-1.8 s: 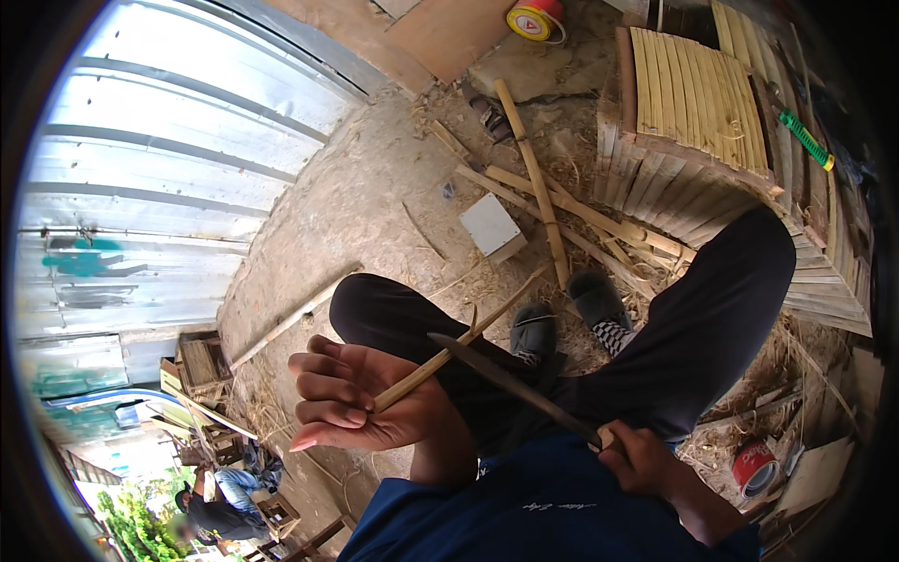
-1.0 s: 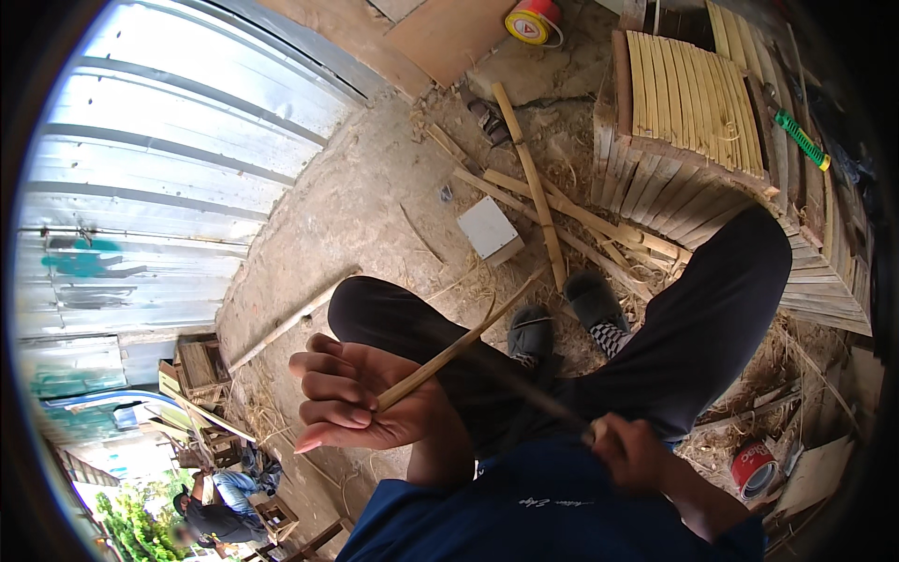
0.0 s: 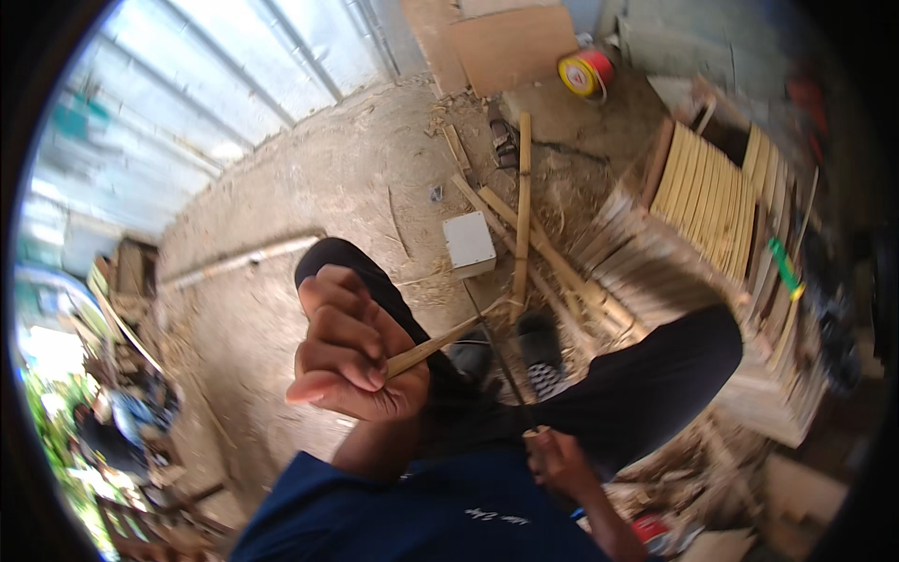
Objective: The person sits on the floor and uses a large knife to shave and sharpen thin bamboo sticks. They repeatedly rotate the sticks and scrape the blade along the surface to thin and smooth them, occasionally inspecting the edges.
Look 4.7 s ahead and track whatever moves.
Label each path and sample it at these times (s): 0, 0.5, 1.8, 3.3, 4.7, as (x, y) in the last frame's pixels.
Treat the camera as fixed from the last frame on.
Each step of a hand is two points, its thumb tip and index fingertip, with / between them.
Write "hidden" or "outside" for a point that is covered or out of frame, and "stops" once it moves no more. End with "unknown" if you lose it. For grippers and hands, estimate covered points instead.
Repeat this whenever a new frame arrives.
large knife with wooden handle: (506, 368) (530, 385) (517, 373) (485, 370) (493, 378)
thin bamboo stick: (449, 336) hidden (407, 324) (435, 313) (427, 345)
left hand: (282, 411)/(373, 374) (320, 302)/(397, 330) (282, 269)/(350, 316) (284, 366)/(380, 376) (257, 378)/(340, 382)
right hand: (529, 441)/(527, 447) (548, 423)/(537, 442) (535, 395)/(533, 423) (521, 429)/(530, 437) (507, 399)/(521, 415)

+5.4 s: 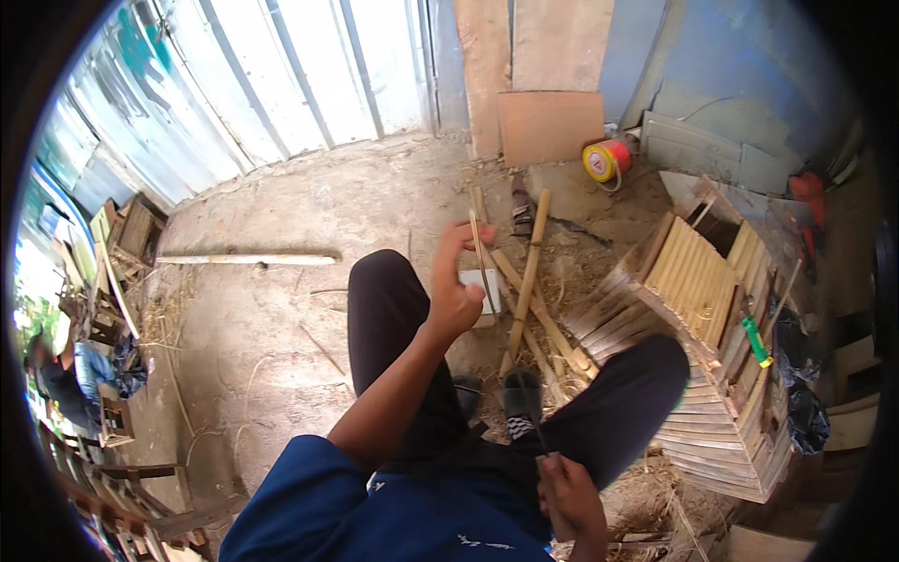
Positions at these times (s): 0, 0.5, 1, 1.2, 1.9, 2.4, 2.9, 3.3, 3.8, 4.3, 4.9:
large knife with wooden handle: (539, 436) (546, 455) (717, 200) (659, 160) (646, 171) (635, 155) (635, 159) (638, 162) (631, 162) (621, 164) (602, 187)
thin bamboo stick: (482, 267) (480, 263) (482, 174) (481, 160) (484, 184) (438, 202) (398, 208) (412, 208) (464, 197) (455, 240) (433, 262)
left hand: (490, 283)/(485, 242) (477, 243)/(493, 248) (487, 126)/(509, 129) (489, 125)/(508, 129) (516, 165)/(502, 194) (494, 187)/(475, 201) (475, 184)/(447, 200) (480, 180)/(464, 190) (475, 174)/(470, 185) (453, 204)/(454, 216) (392, 198)/(406, 196)
right hand: (543, 458)/(538, 476) (556, 479)/(544, 479) (685, 283)/(654, 268) (615, 190)/(610, 189) (603, 173)/(596, 176) (588, 151)/(585, 141) (576, 155)/(581, 154) (585, 156)/(586, 153) (583, 158)/(582, 159) (580, 160)/(576, 162) (560, 221)/(559, 210)

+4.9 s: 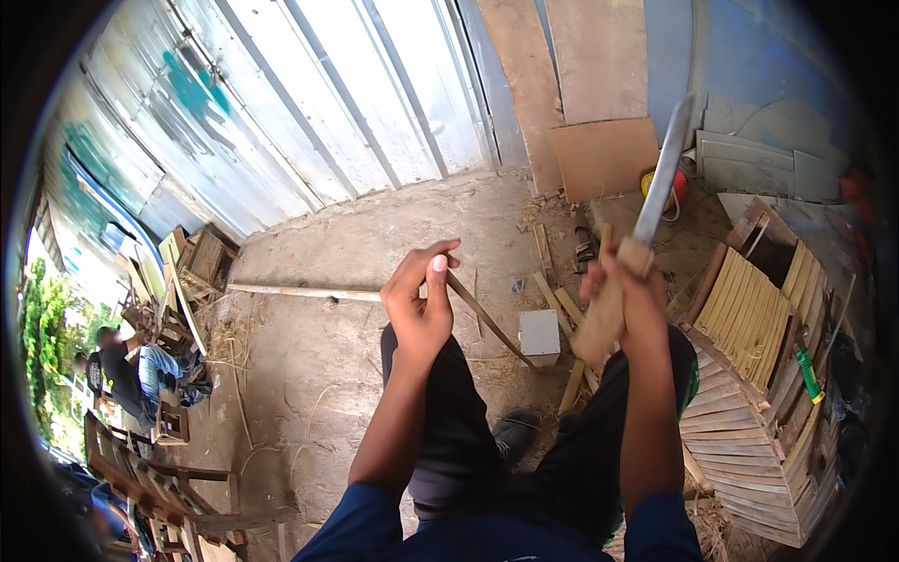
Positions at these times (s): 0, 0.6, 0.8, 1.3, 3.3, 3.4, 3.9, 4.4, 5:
large knife with wooden handle: (646, 228) (521, 429) (524, 425) (512, 446) (487, 467) (494, 444) (499, 439) (509, 434) (501, 433)
thin bamboo stick: (480, 312) (486, 353) (484, 360) (463, 380) (489, 385) (491, 384) (488, 373) stops
left hand: (441, 254)/(455, 250) (453, 330)/(447, 325) (447, 336)/(442, 339) (399, 317)/(438, 356) (476, 410)/(466, 287) (472, 407)/(467, 287) (454, 365)/(448, 283) outside (430, 425)/(435, 388)
right hand: (606, 266)/(606, 254) (537, 515)/(547, 466) (540, 512)/(549, 465) (531, 522)/(533, 478) (526, 531)/(515, 489) (536, 517)/(528, 477) (533, 505)/(527, 466) (536, 501)/(534, 462) (531, 496)/(526, 456)

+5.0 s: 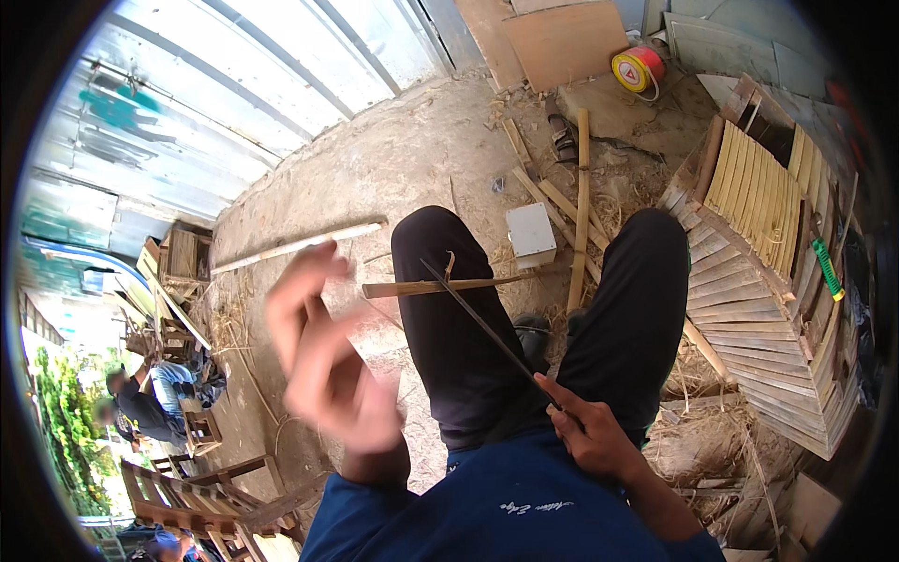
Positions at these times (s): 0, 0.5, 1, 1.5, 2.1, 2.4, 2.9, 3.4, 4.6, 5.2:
large knife with wooden handle: (508, 351) (511, 353) (495, 361) (515, 342) (511, 351) (490, 369) (516, 341) (529, 322) (497, 270) (512, 278)
thin bamboo stick: (452, 285) (460, 285) (463, 282) (470, 286) (470, 294) (475, 279) (484, 282) (499, 274) (516, 221) (520, 239)
left hand: (399, 382)/(395, 329) (399, 273)/(400, 221) (408, 284)/(389, 212) (411, 288)/(391, 204) (307, 302)/(422, 187) (405, 263)/(409, 157) (448, 231)/(411, 126) (480, 187)/(455, 95) (523, 155)/(479, 52) (489, 160)/(456, 71)
right hand: (554, 418)/(541, 374) (558, 431)/(546, 384) (555, 437)/(541, 389) (560, 418)/(550, 373) (554, 421)/(544, 377) (545, 432)/(532, 387) (549, 407)/(543, 361) (551, 383)/(550, 344) (516, 331)/(516, 287) (513, 311)/(524, 284)

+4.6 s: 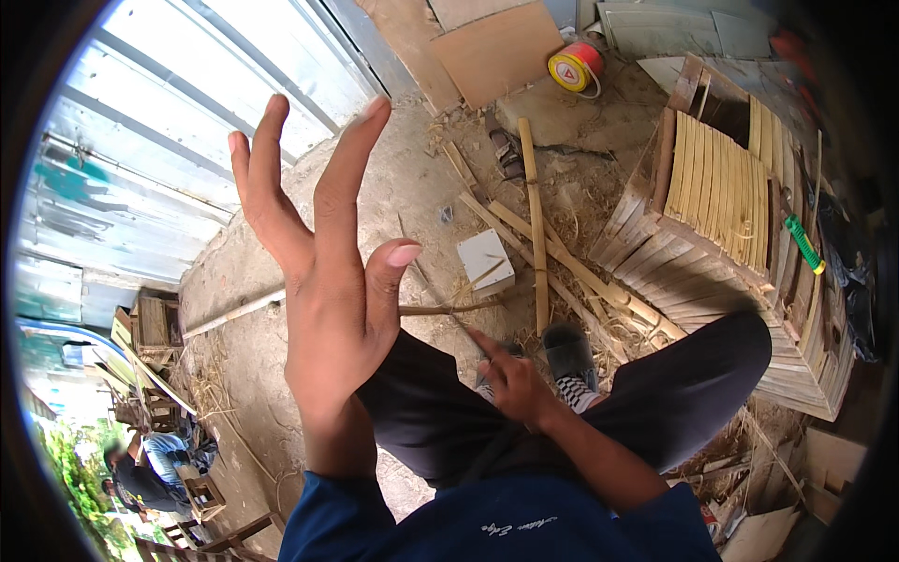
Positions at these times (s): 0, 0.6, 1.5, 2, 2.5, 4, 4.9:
large knife with wooden handle: (452, 318) (472, 315) (479, 311) (481, 313) (484, 312) (513, 311) (524, 253)
thin bamboo stick: (442, 311) (454, 329) (470, 327) (480, 322) (466, 310) (398, 327) (409, 305)
left hand: (430, 248)/(368, 113) (393, 258)/(343, 145) (402, 267)/(353, 160) (390, 259)/(344, 156) (374, 257)/(327, 161) (357, 204)/(363, 137) (328, 215)/(356, 198)
right hand: (483, 375)/(474, 332) (479, 349)/(486, 319) (491, 347)/(502, 348) (494, 349)/(501, 345) (489, 347)/(498, 346) (511, 339)/(519, 339) (498, 296)/(502, 309)

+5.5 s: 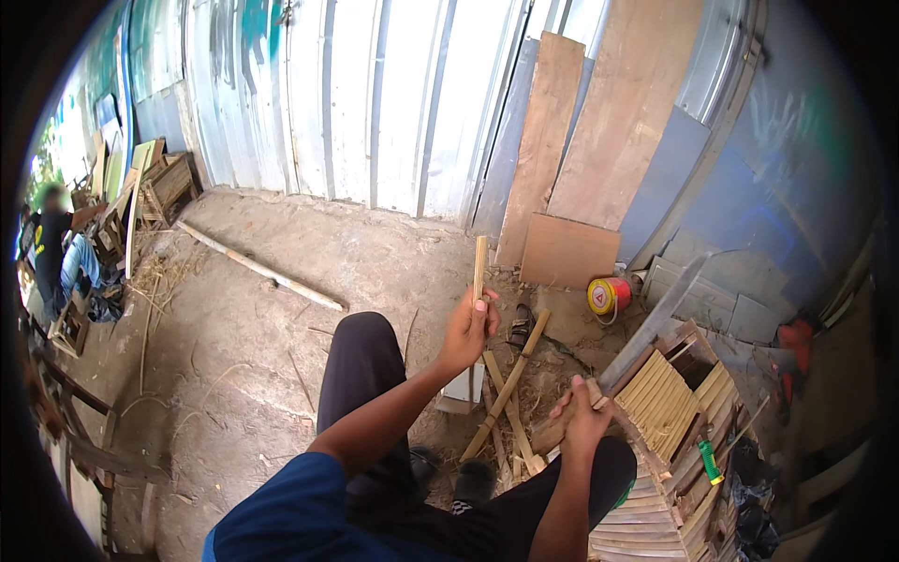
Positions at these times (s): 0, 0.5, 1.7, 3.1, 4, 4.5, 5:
large knife with wooden handle: (628, 357) (598, 342) (595, 336) (495, 451) (439, 421) (441, 428) (480, 457)
thin bamboo stick: (476, 330) (489, 325) (496, 345) (480, 348) (465, 362) (457, 360) (460, 367)
left hand: (480, 299)/(495, 302) (493, 287)/(512, 303) (516, 304)/(529, 283) (507, 237)/(512, 279) (399, 241)/(434, 289) (394, 250)/(419, 304) (376, 276)/(409, 322)
right hand: (579, 372)/(580, 381) (553, 364)/(551, 374) (550, 353)/(546, 360) (491, 498)/(501, 472) (440, 492)/(446, 456) (454, 502)/(453, 465) (468, 517)/(472, 477)

